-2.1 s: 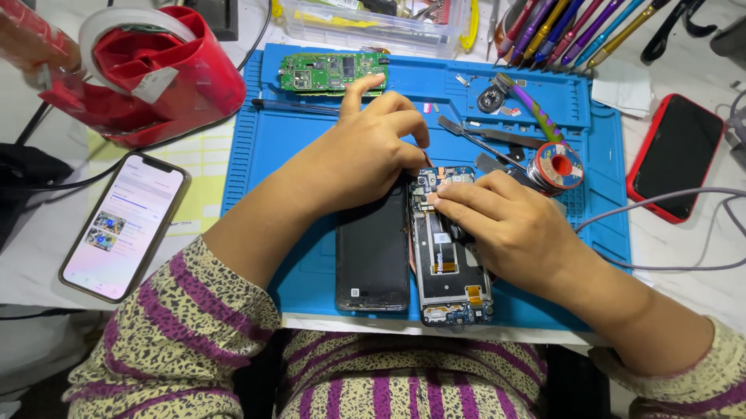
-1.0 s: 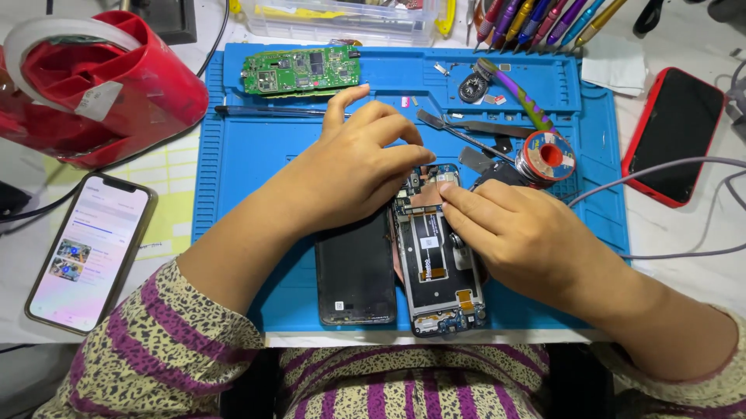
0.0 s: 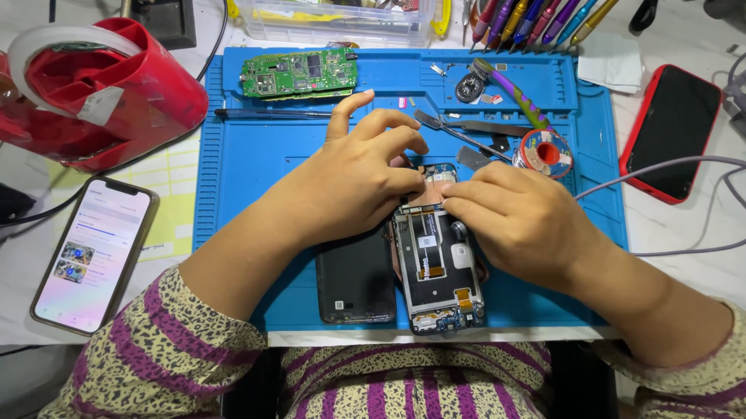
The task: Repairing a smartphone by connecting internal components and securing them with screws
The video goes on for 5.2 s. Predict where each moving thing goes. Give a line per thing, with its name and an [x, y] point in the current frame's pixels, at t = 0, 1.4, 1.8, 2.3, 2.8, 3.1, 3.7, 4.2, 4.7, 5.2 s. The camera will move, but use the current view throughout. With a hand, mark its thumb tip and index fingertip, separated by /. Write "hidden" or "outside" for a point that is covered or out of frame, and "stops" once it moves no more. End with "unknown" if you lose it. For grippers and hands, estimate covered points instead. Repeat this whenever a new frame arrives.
silver precision screwdriver: [459, 230] [605, 172] [490, 203] [490, 208] [584, 168] [560, 185] [533, 270] [547, 203] [529, 221] [543, 213]
black motherboard cover plate: [501, 180] [501, 180] [501, 180] [502, 161] [502, 142] [484, 162] [474, 207] [467, 155] [445, 150] [464, 168]
left hand: [419, 189]/[409, 195] [367, 120]/[388, 118] [367, 122]/[390, 123] [368, 123]/[392, 126] [408, 155]/[426, 139] [451, 194]/[443, 163] [447, 175]/[443, 181] [435, 159]/[432, 118] [442, 182]/[424, 112] [436, 167]/[424, 137]
right hand: [463, 207]/[445, 198] [584, 158]/[568, 141] [504, 196]/[482, 180] [499, 199]/[486, 188] [534, 152]/[556, 130] [511, 181]/[537, 162] [509, 219]/[534, 223] [495, 194]/[531, 147] [479, 215]/[523, 179] [499, 195]/[540, 157]

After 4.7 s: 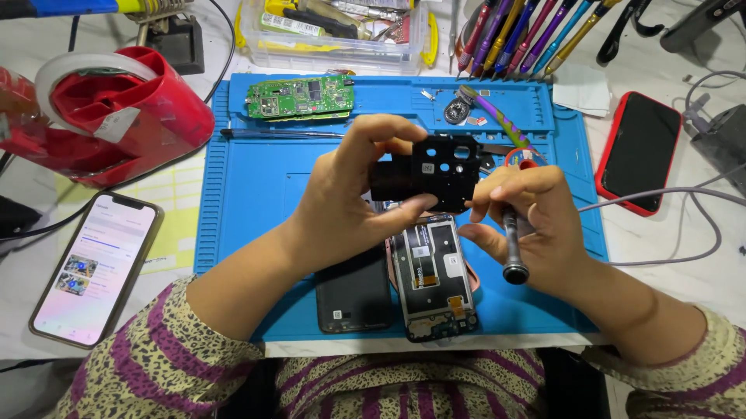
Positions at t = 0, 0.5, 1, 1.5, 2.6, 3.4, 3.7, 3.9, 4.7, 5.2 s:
silver precision screwdriver: [511, 236] [523, 228] [528, 226] [517, 237] [514, 239] [508, 242] [512, 240] [514, 239] [501, 236] [500, 234]
black motherboard cover plate: [434, 172] [447, 189] [454, 191] [448, 182] [448, 186] [450, 190] [452, 190] [453, 185] [443, 201] [441, 192]
left hand: [432, 201]/[414, 140] [426, 188]/[415, 162] [427, 186]/[447, 149] [422, 179]/[431, 140] [419, 180]/[430, 150] [419, 185]/[430, 152] [427, 202]/[435, 149] [427, 206]/[434, 149] [437, 223]/[431, 164] [435, 221]/[427, 154]
right hand: [466, 231]/[503, 198] [484, 213]/[518, 179] [488, 206]/[523, 174] [481, 208]/[505, 191] [480, 204]/[493, 194] [477, 208]/[484, 198] [481, 205]/[489, 194] [481, 206]/[492, 192] [452, 215]/[461, 174] [458, 210]/[461, 172]

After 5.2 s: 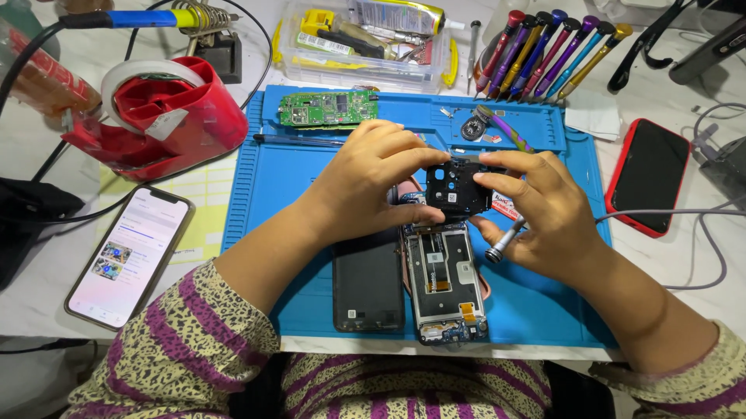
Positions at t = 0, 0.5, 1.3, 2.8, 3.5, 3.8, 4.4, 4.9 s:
silver precision screwdriver: [509, 236] [515, 232] [524, 231] [493, 252] [485, 247] [483, 245] [480, 260] [487, 263]
black motherboard cover plate: [457, 191] [457, 192] [454, 194] [433, 218] stops
left hand: [448, 222]/[444, 159] [449, 218]/[442, 160] [449, 219]/[441, 162] [416, 169]/[422, 156] [417, 203]/[419, 197] [408, 215]/[405, 210] [404, 194]/[399, 188] [386, 180]/[404, 182]
right hand: [470, 213]/[474, 177] [468, 215]/[474, 178] [473, 217]/[478, 178] [459, 237]/[452, 214] [455, 223]/[445, 208] [457, 227]/[444, 210] [462, 218]/[446, 219] [459, 217]/[447, 220]

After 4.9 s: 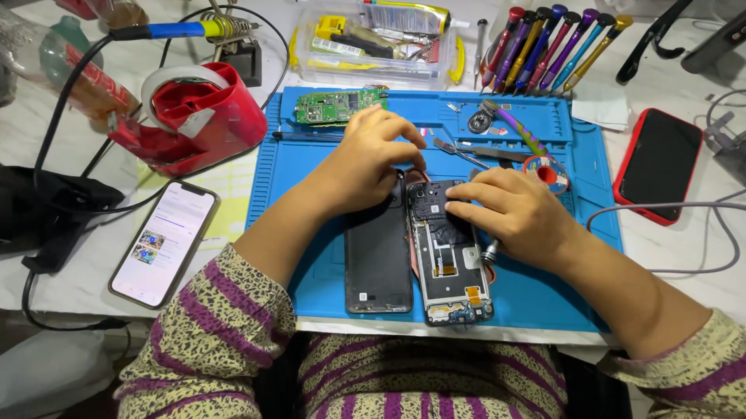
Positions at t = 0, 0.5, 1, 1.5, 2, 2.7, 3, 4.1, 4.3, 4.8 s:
silver precision screwdriver: [493, 247] [489, 254] [488, 254] [487, 255] [486, 256] [489, 258] [490, 254] [552, 186] [523, 236] [548, 248]
left hand: [396, 171]/[412, 172] [419, 186]/[432, 194] [427, 205]/[438, 207] [429, 214]/[442, 208] [426, 216]/[430, 214] [423, 202]/[423, 206] [423, 207]/[427, 209] [421, 226]/[425, 222] [421, 225]/[424, 220] [424, 220]/[422, 218]
right hand: [465, 203]/[454, 207] [460, 214]/[453, 213] [458, 216]/[456, 218] [465, 214]/[449, 215] [465, 217]/[450, 215] [458, 220]/[452, 221] [459, 219]/[453, 219] [540, 152]/[545, 117] [495, 202]/[479, 196] [544, 248]/[513, 220]

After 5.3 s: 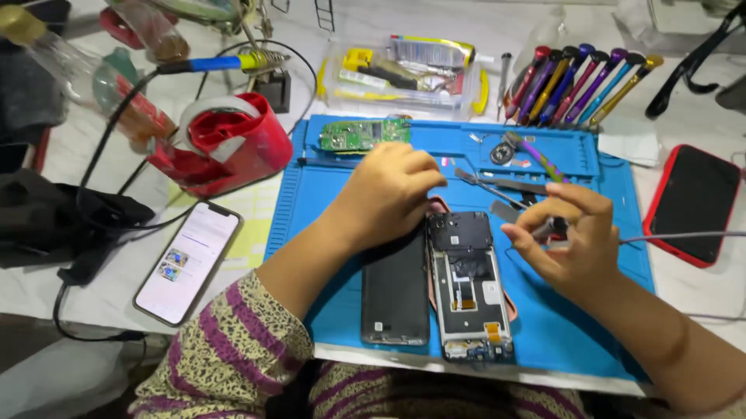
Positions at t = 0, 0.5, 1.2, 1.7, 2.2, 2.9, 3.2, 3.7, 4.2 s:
silver precision screwdriver: [545, 229] [523, 217] [516, 217] [518, 222] [522, 221] [558, 165] [546, 149] [525, 142] [519, 138]
left hand: [436, 202]/[437, 194] [412, 176]/[417, 170] [411, 173]/[418, 170] [415, 178]/[420, 173] [417, 181]/[422, 176] [424, 185]/[435, 181] [417, 174]/[428, 172] [405, 163]/[417, 164] [403, 161]/[417, 164]
right hand: [506, 229]/[549, 197] [503, 219]/[518, 180] [503, 227]/[509, 185] [499, 228]/[507, 184] [499, 226]/[515, 186] [569, 160]/[557, 154] [567, 156]/[547, 147] [533, 159]/[536, 137] [524, 146]/[519, 134]

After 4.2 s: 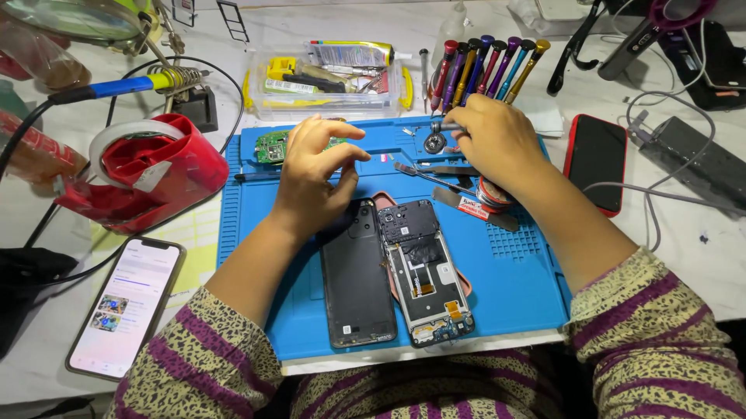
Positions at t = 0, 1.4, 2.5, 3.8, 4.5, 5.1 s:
silver precision screwdriver: [455, 127] [426, 156] [413, 172] [422, 154] [411, 166] [459, 146]
round black magnet with screws: [435, 143] [397, 173] [390, 174] [394, 179] [389, 170] [388, 165]
left hand: [351, 163]/[365, 163] [393, 185]/[391, 160] [396, 186]/[391, 162] [396, 188]/[399, 168] [397, 184]/[396, 158] [391, 180]/[390, 152]
right hand: [460, 134]/[454, 124] [409, 165]/[412, 183] [402, 168]/[397, 165] [413, 155]/[413, 157] [405, 162]/[402, 162] [439, 141]/[416, 147]

